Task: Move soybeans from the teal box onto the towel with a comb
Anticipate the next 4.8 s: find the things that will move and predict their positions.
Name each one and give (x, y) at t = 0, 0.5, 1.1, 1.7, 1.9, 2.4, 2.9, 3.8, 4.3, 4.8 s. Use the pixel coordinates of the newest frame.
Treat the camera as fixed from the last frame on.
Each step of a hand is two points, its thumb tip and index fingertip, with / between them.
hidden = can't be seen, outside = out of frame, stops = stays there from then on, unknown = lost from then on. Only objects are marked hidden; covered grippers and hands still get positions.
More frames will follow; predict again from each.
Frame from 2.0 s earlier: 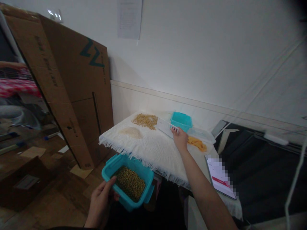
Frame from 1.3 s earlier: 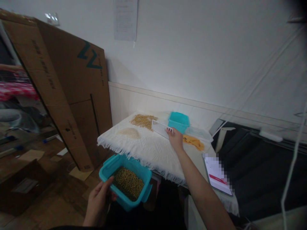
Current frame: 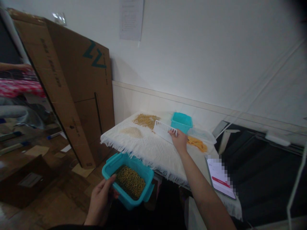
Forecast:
white plastic comb: (165, 130) (163, 130) (161, 130) (164, 132) (165, 131) (163, 133) (164, 137) (162, 151) (165, 145) (155, 148)
left hand: (116, 175)/(115, 185) (117, 175)/(115, 186) (116, 175)/(114, 186) (116, 175)/(113, 186) (116, 175)/(114, 185) (116, 176)/(114, 186) (116, 175)/(114, 186) (120, 172)/(119, 183) stops
right hand: (170, 130)/(171, 134) (168, 130)/(169, 134) (167, 131)/(166, 130) (169, 132)/(169, 132) (171, 131)/(170, 130) (167, 134)/(167, 133) (170, 138)/(168, 136) (168, 152)/(164, 149) (173, 149)/(169, 145) (162, 154)/(156, 149)

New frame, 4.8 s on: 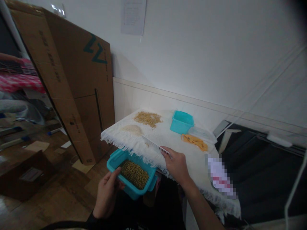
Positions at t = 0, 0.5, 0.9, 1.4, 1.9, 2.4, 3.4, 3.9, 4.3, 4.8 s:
white plastic comb: (156, 146) (154, 146) (154, 146) (151, 151) (159, 142) (166, 126) (163, 128) (161, 127) (159, 129) (162, 128)
left hand: (122, 168)/(119, 178) (122, 168)/(119, 177) (121, 168)/(119, 178) (122, 167)/(118, 178) (120, 169)/(118, 179) (117, 171)/(115, 180) stops
right hand: (163, 152)/(157, 147) (162, 152)/(156, 148) (162, 150)/(156, 146) (160, 154)/(153, 151) (168, 146)/(166, 143) (171, 129)/(170, 127) (169, 130)/(168, 128) (167, 130)/(166, 128) (165, 131)/(163, 129) (167, 129)/(166, 127)

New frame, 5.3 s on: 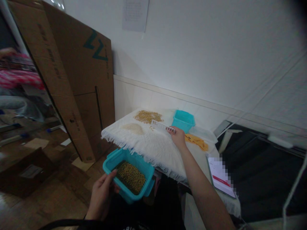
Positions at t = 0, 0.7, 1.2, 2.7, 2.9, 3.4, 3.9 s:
white plastic comb: (163, 128) (161, 128) (163, 130) (163, 127) (164, 131) (164, 135) (165, 141)
right hand: (169, 129)/(167, 128) (166, 129)/(165, 128) (167, 131)/(166, 131) (168, 130)/(167, 129) (167, 131)/(167, 131) (170, 135)/(169, 135) (172, 142)/(169, 142)

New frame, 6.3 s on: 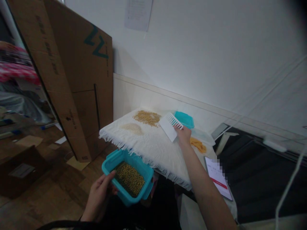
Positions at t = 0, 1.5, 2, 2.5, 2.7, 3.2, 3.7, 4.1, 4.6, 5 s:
white plastic comb: (170, 127) (166, 130) (164, 128) (163, 129) (163, 130) (160, 129) (166, 132) (164, 128) (162, 127) (163, 130)
right hand: (175, 126)/(175, 125) (172, 130)/(173, 130) (170, 129)/(170, 129) (169, 130)/(168, 130) (169, 131)/(168, 130) (166, 129)/(166, 129) (172, 131)/(172, 130) (171, 130)/(171, 129) (166, 127)/(165, 127) (167, 131)/(168, 132)

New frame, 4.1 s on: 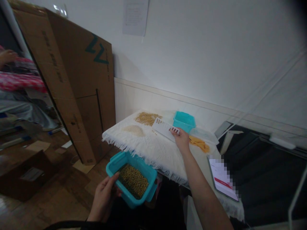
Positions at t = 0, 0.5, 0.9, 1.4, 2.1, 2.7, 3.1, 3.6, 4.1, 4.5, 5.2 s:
white plastic comb: (165, 129) (163, 127) (164, 130) (166, 141) (164, 163) (167, 141) (168, 125) (168, 127) (168, 126) (167, 127) (165, 128)
right hand: (172, 130)/(171, 129) (167, 127)/(166, 128) (168, 132)/(168, 132) (173, 142)/(170, 141) (178, 168)/(167, 162) (176, 147)/(175, 144) (173, 126)/(174, 125) (173, 129)/(173, 128) (173, 128)/(174, 129) (172, 129)/(173, 131) (172, 129)/(172, 131)

